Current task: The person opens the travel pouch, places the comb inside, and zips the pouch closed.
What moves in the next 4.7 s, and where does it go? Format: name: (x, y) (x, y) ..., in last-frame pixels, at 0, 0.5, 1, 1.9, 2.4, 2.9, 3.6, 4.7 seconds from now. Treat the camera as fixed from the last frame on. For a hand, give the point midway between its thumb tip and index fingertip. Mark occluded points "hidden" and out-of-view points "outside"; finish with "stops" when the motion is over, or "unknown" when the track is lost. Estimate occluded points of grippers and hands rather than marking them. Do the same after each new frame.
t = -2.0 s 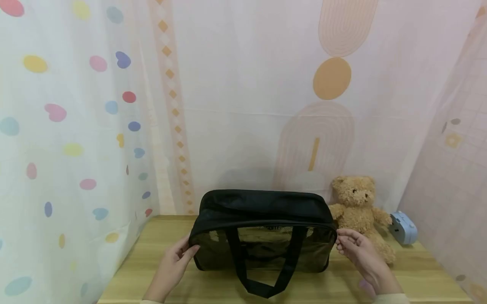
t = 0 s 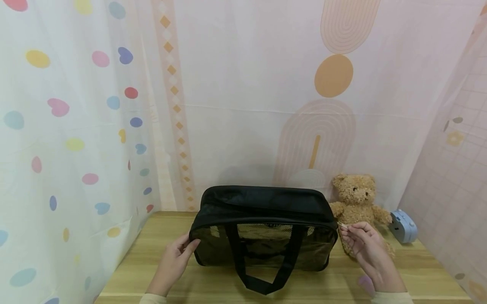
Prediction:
right hand: (338, 224) (338, 223) (337, 223) (338, 223) (336, 222) (336, 221) (332, 220) (326, 223)

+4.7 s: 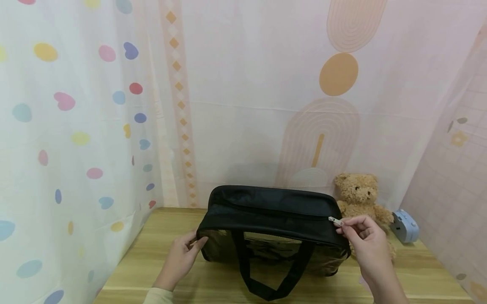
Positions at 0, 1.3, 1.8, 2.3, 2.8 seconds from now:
right hand: (329, 221) (315, 222) (302, 218) (292, 212) (286, 209)

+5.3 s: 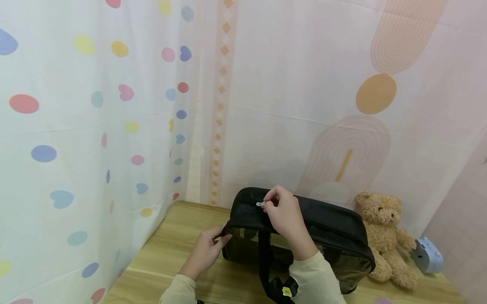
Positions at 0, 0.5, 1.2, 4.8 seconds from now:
black travel pouch: (312, 236) (312, 235) (305, 236) (297, 238)
right hand: (255, 201) (244, 197) (230, 193) unknown

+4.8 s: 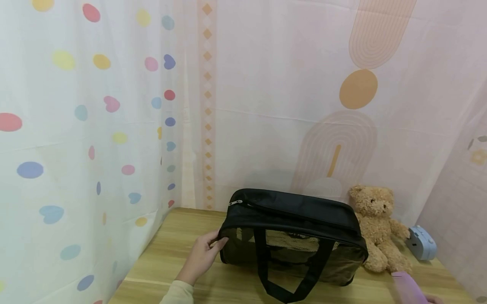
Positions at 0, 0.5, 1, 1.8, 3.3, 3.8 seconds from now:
purple comb: hidden hidden (411, 273) (400, 249) hidden (380, 222)

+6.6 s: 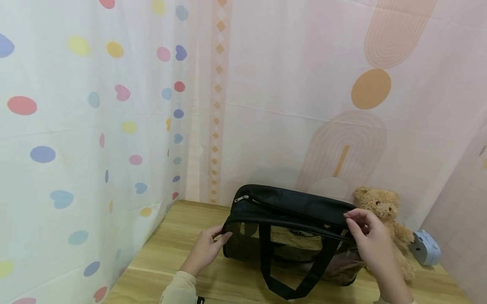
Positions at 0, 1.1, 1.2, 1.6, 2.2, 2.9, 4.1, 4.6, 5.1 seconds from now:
black travel pouch: (296, 232) (315, 229) (312, 228) (301, 231) (299, 232) (301, 232) (309, 229) stops
right hand: (333, 214) (239, 196) (232, 197) (217, 204) (217, 213) (226, 206) (229, 209) (237, 199) (242, 205)

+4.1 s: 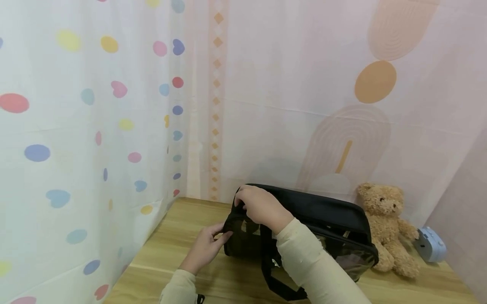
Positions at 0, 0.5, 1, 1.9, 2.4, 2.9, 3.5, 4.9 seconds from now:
black travel pouch: (310, 228) (311, 228) (311, 229) (322, 228) (321, 229) (324, 229) (327, 230) (293, 240)
right hand: (229, 208) (237, 198) (242, 203) (247, 196) (252, 199) (257, 202) (257, 206) (260, 208)

